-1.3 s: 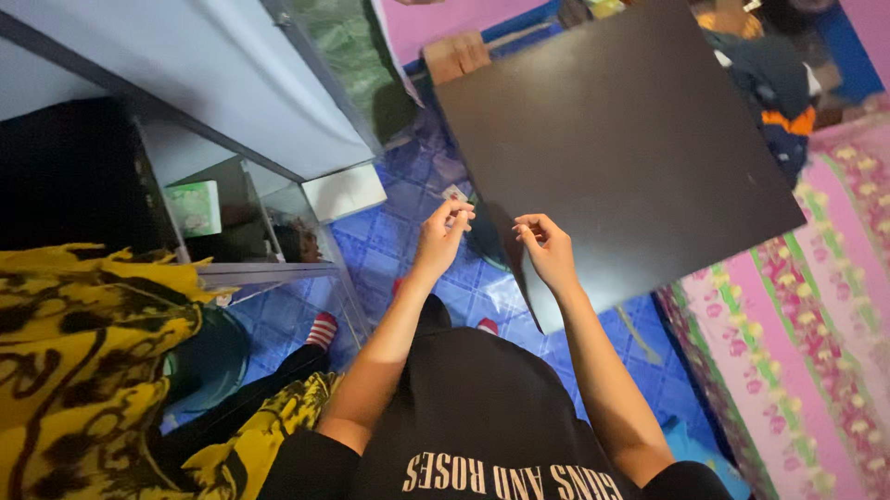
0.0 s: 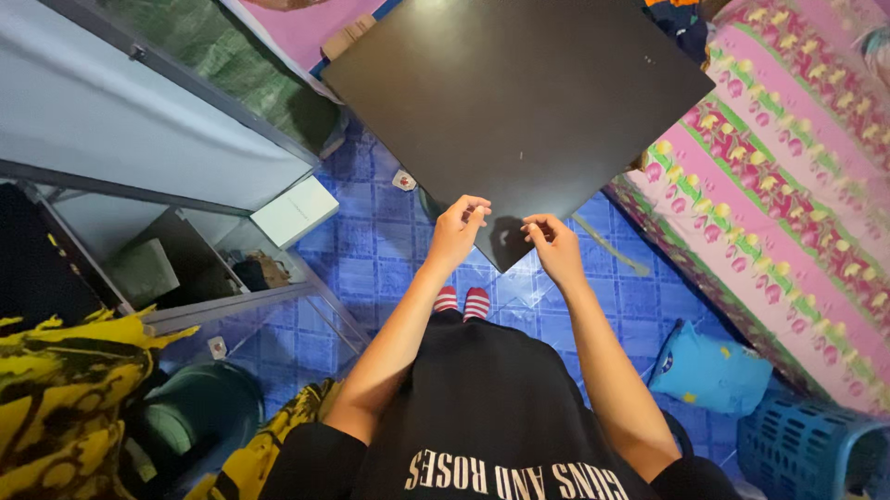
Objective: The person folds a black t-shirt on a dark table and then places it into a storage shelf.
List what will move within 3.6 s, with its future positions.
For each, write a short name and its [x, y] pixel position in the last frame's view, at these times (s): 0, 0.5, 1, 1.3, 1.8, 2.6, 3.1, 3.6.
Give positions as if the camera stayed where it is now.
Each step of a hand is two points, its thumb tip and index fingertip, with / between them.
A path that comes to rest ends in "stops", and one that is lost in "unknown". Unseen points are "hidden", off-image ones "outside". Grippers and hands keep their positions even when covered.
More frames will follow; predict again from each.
left hand: [481, 210]/[486, 206] [490, 213]/[495, 210] [529, 196]/[532, 195] [575, 181]/[577, 180] [634, 152]/[634, 151] [630, 108]/[629, 107] [620, 72]/[620, 73] [644, 40]/[642, 42]
right hand: [531, 227]/[526, 223] [538, 229]/[534, 224] [583, 209]/[579, 203] [629, 185]/[623, 181] [697, 139]/[690, 137] [679, 102]/[673, 99] [668, 74]/[661, 74] [694, 36]/[686, 37]

